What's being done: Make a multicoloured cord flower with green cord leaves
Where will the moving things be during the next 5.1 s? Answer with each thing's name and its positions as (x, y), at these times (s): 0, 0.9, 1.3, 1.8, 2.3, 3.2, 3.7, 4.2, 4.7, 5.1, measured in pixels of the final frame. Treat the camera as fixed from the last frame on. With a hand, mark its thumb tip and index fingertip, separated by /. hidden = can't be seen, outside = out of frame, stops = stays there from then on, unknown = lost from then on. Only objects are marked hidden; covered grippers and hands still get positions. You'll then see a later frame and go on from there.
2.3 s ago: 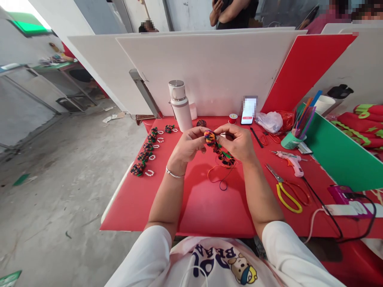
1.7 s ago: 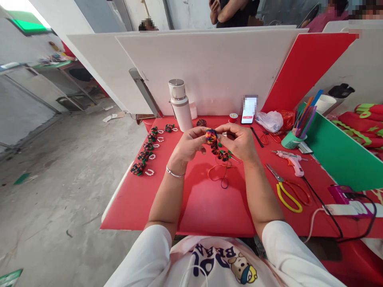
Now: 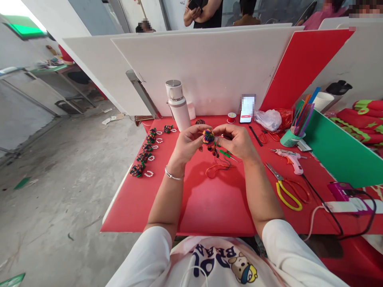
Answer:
multicoloured cord flower: (209, 139) (210, 142) (211, 141) (210, 142) (211, 140) (209, 141) (209, 141) (211, 139) (211, 138) (201, 132)
left hand: (212, 135)/(211, 130) (213, 136)/(210, 131) (212, 136)/(211, 135) (212, 136)/(213, 131) (213, 139)/(214, 135) (212, 137)/(212, 133) (211, 137)/(211, 132) (212, 138)/(212, 135) (213, 137)/(213, 133) (203, 129)/(201, 126)

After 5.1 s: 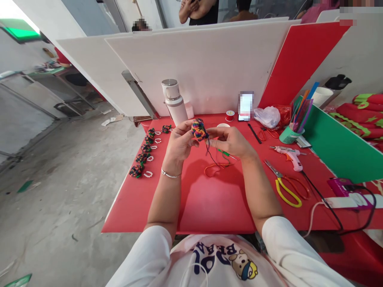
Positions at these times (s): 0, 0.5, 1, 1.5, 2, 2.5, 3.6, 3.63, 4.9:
multicoloured cord flower: (199, 131) (193, 129) (194, 128) (190, 159) stops
red thread with needle: (214, 167) (216, 166) (223, 160) (227, 160) (223, 181) (225, 175) (226, 179) (225, 179) (225, 189)
left hand: (199, 127)/(198, 124) (194, 126)/(190, 121) (193, 128)/(189, 123) (184, 158)/(188, 155) (193, 160)/(195, 153) (224, 176)/(226, 178) (213, 170)/(215, 174) (212, 169)/(213, 173) (239, 158)/(239, 157)
right hand: (206, 144)/(203, 135) (214, 138)/(215, 140) (219, 129)/(217, 128) (240, 149)/(239, 148) (221, 178)/(221, 177) (225, 166)/(224, 165) (222, 169)/(221, 171) (222, 170)/(220, 172) (225, 174)/(223, 176)

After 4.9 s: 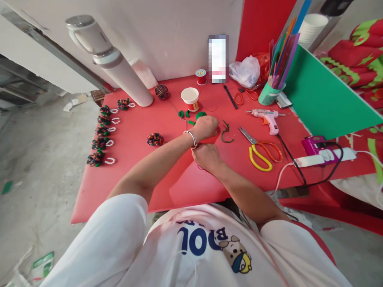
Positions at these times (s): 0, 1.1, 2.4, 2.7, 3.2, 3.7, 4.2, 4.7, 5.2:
red thread with needle: (199, 163) (193, 143) (203, 143) (201, 156) (203, 156) (196, 156) stops
short dark green cord piece: (224, 133) (224, 133) (224, 133) (218, 136) (207, 142) (198, 146) (192, 150) stops
left hand: (212, 129)/(214, 128) (203, 132)/(209, 130) (199, 134)/(206, 133) (188, 130)/(194, 129) (189, 149)/(193, 146) (188, 144)/(191, 142) (189, 145)/(188, 149) (190, 149)/(186, 146) (188, 144)/(191, 148)
right hand: (197, 149)/(196, 151) (195, 151)/(194, 150) (189, 153)/(192, 154) (208, 139)/(204, 136) (218, 142)/(217, 144) (192, 136)/(199, 134) (186, 133)/(195, 131) (188, 131)/(198, 131) (187, 131)/(198, 132)

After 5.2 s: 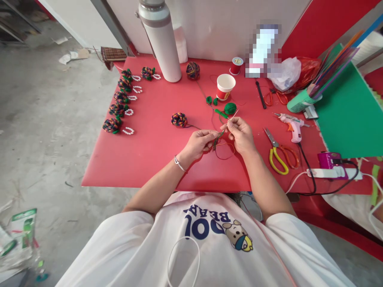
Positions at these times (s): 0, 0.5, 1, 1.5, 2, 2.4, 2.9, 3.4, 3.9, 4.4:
red thread with needle: (223, 148) (225, 148) (212, 136) (219, 144) (221, 144) (219, 146) (220, 145) (220, 146) (218, 143) (216, 134)
short dark green cord piece: (217, 139) (226, 133) (249, 139) stops
left hand: (222, 133)/(219, 137) (220, 142)/(213, 145) (217, 135)/(210, 143) (216, 132)/(210, 136) (219, 132)/(213, 137) (216, 130)/(211, 133) (216, 132)/(212, 134) (217, 129)/(211, 133) (210, 122)/(205, 126) (215, 135)/(209, 124)
right hand: (227, 119)/(230, 124) (237, 114)/(239, 118) (208, 152)/(207, 151) (215, 131)/(217, 133) (213, 130)/(218, 134) (214, 132)/(213, 135) (216, 134)/(215, 134) (216, 132)/(216, 135) (218, 130)/(222, 128) (217, 129)/(220, 129)

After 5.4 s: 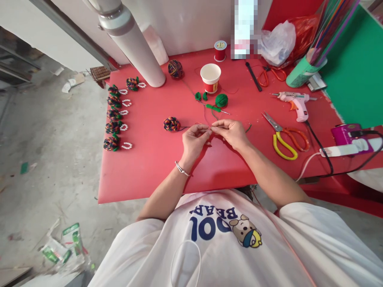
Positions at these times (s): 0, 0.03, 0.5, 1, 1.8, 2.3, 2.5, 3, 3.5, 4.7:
right hand: (209, 128)/(211, 126) (209, 128)/(210, 125) (210, 126)/(211, 123) (209, 127)/(211, 122) (211, 127)/(211, 121) (211, 125)/(213, 119) (213, 127)/(213, 118) (212, 129)/(213, 117) (212, 131)/(212, 117) (212, 129)/(206, 124)

